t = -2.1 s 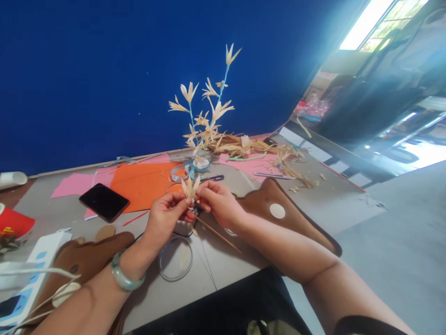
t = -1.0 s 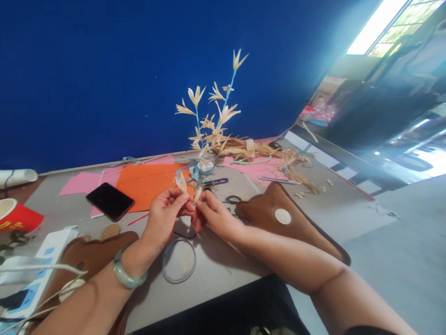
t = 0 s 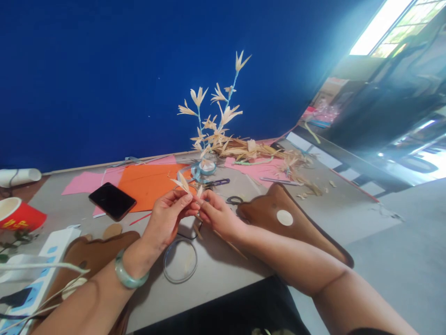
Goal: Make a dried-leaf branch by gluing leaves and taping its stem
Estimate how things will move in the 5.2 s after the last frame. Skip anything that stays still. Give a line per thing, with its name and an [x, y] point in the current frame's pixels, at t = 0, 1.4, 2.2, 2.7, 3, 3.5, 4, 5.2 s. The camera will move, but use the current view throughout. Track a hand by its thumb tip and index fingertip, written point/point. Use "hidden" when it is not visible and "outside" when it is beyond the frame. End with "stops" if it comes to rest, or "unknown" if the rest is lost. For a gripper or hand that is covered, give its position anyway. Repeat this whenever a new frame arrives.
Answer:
dried-leaf flower: [183, 185] [197, 193] [198, 193] [196, 193] [197, 192] [188, 186] [187, 184] [176, 177]
black hot glue gun: [205, 211] [205, 211] [205, 211] [205, 211] [205, 211] hidden hidden [211, 189]
dried leaf petal: [200, 192] [204, 187] [204, 187] [203, 187] [203, 187] [193, 181] [192, 179] hidden
left hand: [195, 195]/[191, 198] [204, 204]/[195, 203] [203, 204]/[197, 201] [204, 204]/[198, 205] [204, 205]/[199, 207] [193, 196]/[189, 200] [192, 195]/[191, 198] [179, 186]/[178, 191]
right hand: [197, 197]/[201, 203] [203, 193]/[208, 199] [203, 193]/[208, 199] [203, 194]/[206, 200] [202, 193]/[206, 199] [192, 210]/[198, 207] [195, 204]/[200, 207] [220, 199]/[216, 187]

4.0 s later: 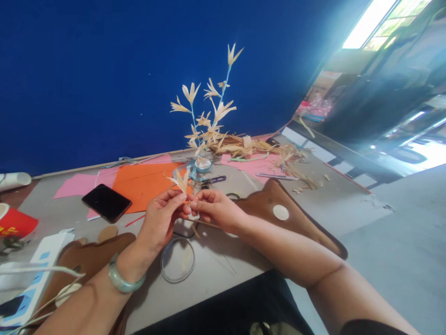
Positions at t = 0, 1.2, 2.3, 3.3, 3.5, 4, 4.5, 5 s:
dried-leaf flower: [181, 183] [170, 176] [175, 178] stops
left hand: [187, 194]/[186, 197] [174, 186]/[172, 190] [178, 188]/[178, 194] stops
right hand: [189, 203]/[196, 206] [216, 196]/[212, 185] [211, 194]/[215, 205] [210, 193]/[217, 208] [210, 194]/[218, 210] [210, 193]/[218, 210] [211, 191]/[218, 208] [211, 195]/[218, 212]

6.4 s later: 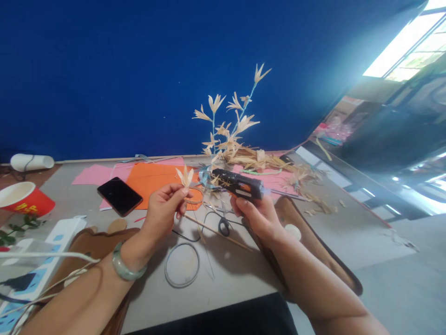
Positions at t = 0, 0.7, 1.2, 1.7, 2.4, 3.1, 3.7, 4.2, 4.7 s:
dried-leaf flower: [185, 179] [193, 184] [196, 187] stops
black hot glue gun: [237, 184] [203, 198] stops
left hand: [189, 188]/[187, 192] [197, 194]/[194, 199] [201, 197]/[199, 200] [202, 197]/[199, 201] [201, 198]/[195, 202] stops
right hand: [237, 198]/[234, 203] [206, 207]/[201, 193] [208, 205]/[199, 198] [209, 209]/[198, 199] [208, 216]/[195, 198] [208, 219]/[194, 199] stops

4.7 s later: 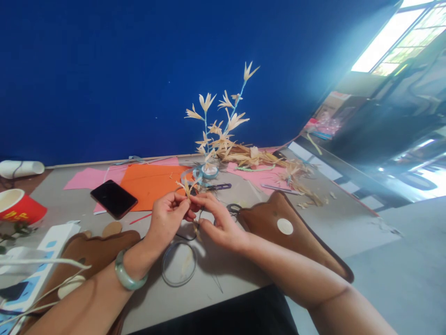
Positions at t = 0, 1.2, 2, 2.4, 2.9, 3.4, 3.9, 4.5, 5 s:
dried-leaf flower: [187, 188] [184, 184] [184, 186] [185, 186] [181, 181] [169, 173] [176, 177] [179, 181] [189, 185]
dried leaf petal: [186, 265] [186, 265] [186, 265] [186, 265] [186, 265] [186, 265] [183, 261] [196, 224] [207, 188]
left hand: [194, 199]/[190, 203] [191, 194]/[190, 198] [193, 198]/[194, 198] [193, 198]/[193, 201] [187, 195]/[187, 195] [174, 183]/[174, 184] [181, 188]/[180, 191] [183, 193]/[183, 194] [193, 198]/[192, 199]
right hand: [204, 220]/[189, 199] [196, 210]/[199, 211] [199, 210]/[201, 212] [199, 212]/[201, 213] [201, 202]/[201, 204] [207, 226]/[203, 229] [192, 253]/[188, 254] [186, 224]/[188, 225] [209, 186]/[212, 189]

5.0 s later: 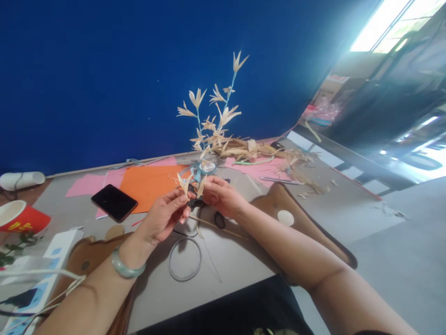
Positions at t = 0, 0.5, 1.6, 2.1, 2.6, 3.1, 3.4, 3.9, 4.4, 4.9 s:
dried-leaf flower: [185, 184] [190, 189] [190, 190] [187, 185] [178, 180] [165, 176] [165, 179] stops
dried leaf petal: [201, 186] [200, 192] [203, 193] [208, 185] [199, 186] [182, 174] [175, 178] stops
left hand: [189, 196]/[189, 198] [195, 199]/[196, 202] [194, 199]/[195, 203] [192, 197]/[190, 199] [182, 193]/[183, 195] [171, 190]/[177, 189] [172, 191]/[177, 191] [173, 193]/[179, 195] [172, 194]/[178, 195] [172, 196]/[178, 198]
right hand: [205, 183]/[209, 186] [204, 188]/[206, 190] [198, 199]/[199, 197] [203, 186]/[209, 193] [195, 185]/[208, 192] [178, 183]/[191, 188] [173, 179]/[187, 187] [177, 177]/[189, 186] [175, 180]/[188, 190] [173, 181]/[186, 192]

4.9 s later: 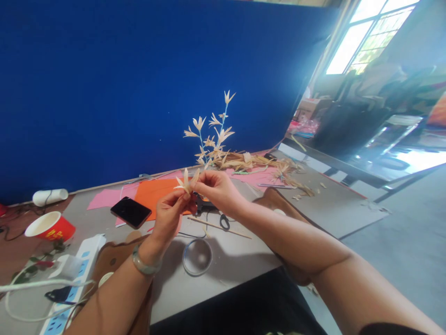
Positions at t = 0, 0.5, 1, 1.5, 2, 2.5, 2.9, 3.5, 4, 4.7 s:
dried-leaf flower: [185, 184] [185, 184] [187, 184] [176, 176] [186, 180] [180, 179] [184, 181] stops
black hot glue gun: [204, 206] [204, 206] [204, 206] [204, 206] [201, 204] [214, 175] [217, 187] [216, 193] stops
dried leaf petal: [196, 177] [196, 178] [197, 179] [180, 170] [190, 175] [184, 174] [189, 176] stops
left hand: [190, 194]/[192, 198] [190, 194]/[194, 199] [189, 194]/[192, 197] [181, 186]/[181, 187] [189, 190]/[188, 192] [183, 186]/[183, 190] [184, 189]/[188, 194] stops
right hand: [190, 183]/[199, 192] [190, 185]/[199, 192] [191, 185]/[198, 193] [201, 184]/[205, 190] [210, 208]/[206, 199] [216, 186]/[217, 189] [217, 197]/[219, 201] [216, 202]/[217, 204] [216, 201]/[216, 207] [217, 201]/[220, 209]

